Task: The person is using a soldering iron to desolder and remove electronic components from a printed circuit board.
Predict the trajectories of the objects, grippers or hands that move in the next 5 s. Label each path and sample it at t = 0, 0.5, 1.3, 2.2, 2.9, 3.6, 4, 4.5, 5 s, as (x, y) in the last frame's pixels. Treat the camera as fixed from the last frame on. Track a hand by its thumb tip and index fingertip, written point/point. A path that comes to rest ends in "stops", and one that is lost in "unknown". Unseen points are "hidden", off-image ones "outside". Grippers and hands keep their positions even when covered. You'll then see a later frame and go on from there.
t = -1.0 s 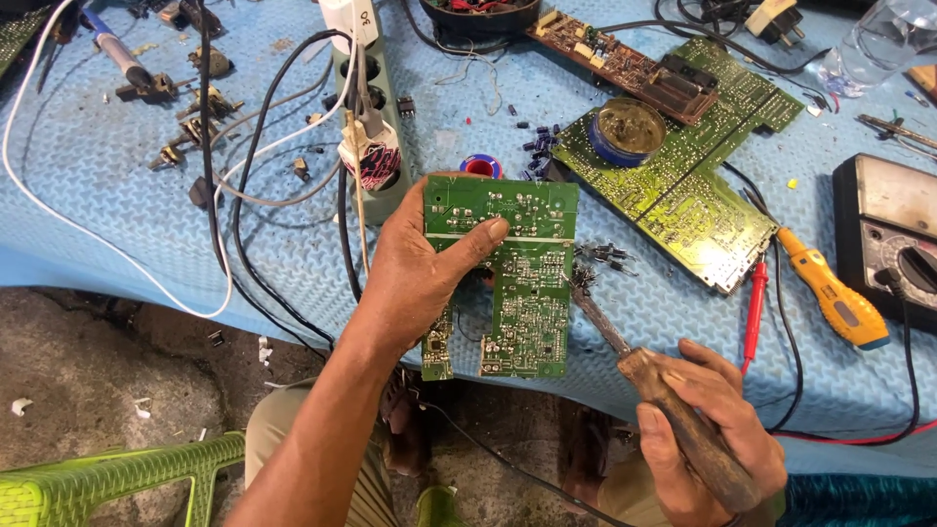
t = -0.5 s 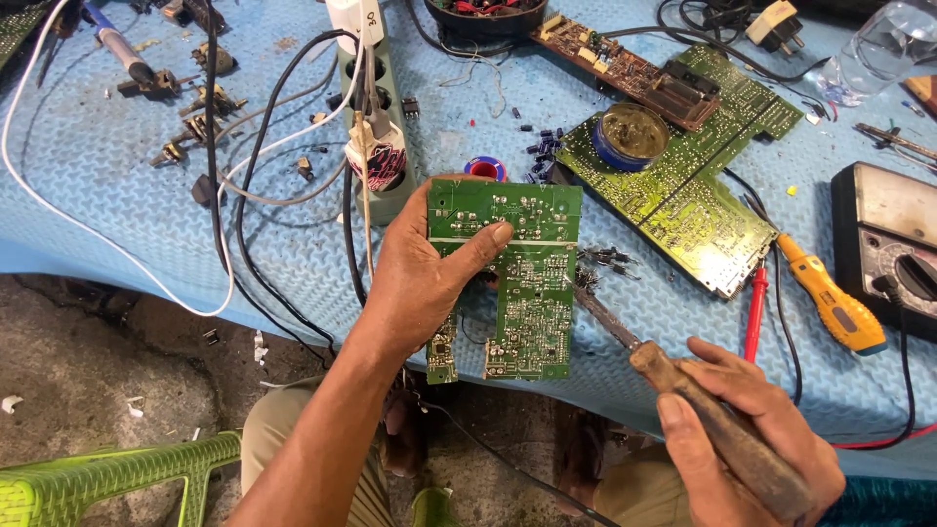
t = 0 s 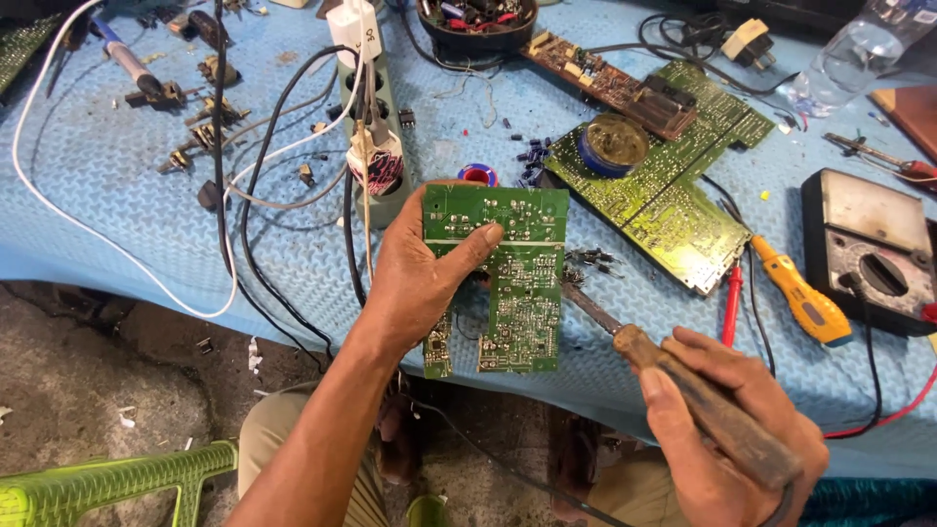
wooden-handled soldering iron: (671, 375) (661, 373) (659, 372) (665, 342) (728, 363) (666, 364) (662, 363) (677, 341) (688, 369)
right hand: (659, 375)/(672, 355) (661, 393)/(678, 366) (657, 391)/(674, 367) (625, 336)/(645, 327) (713, 359)/(723, 342) (658, 384)/(686, 355) (653, 382)/(679, 356) (650, 329)/(663, 321) (671, 372)/(691, 350)

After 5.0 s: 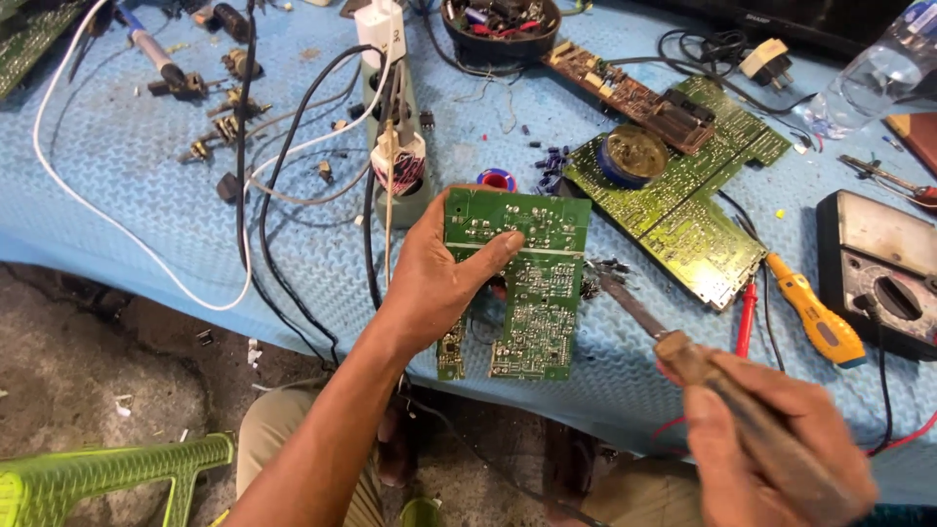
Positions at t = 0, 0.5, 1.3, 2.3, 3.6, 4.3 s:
green notched circuit board: (514, 283) (516, 281) (514, 282) (515, 281) (519, 282) (497, 266)
wooden-handled soldering iron: (710, 381) (663, 380) (656, 377) (660, 376) (687, 364) (694, 368)
left hand: (514, 234)/(503, 202) (515, 236)/(505, 199) (515, 237)/(503, 207) (516, 238)/(502, 205) (521, 235)/(504, 201) (501, 212)/(496, 172)
right hand: (694, 383)/(714, 362) (652, 394)/(681, 371) (648, 391)/(674, 368) (650, 393)/(676, 367) (680, 377)/(704, 355) (682, 388)/(705, 367)

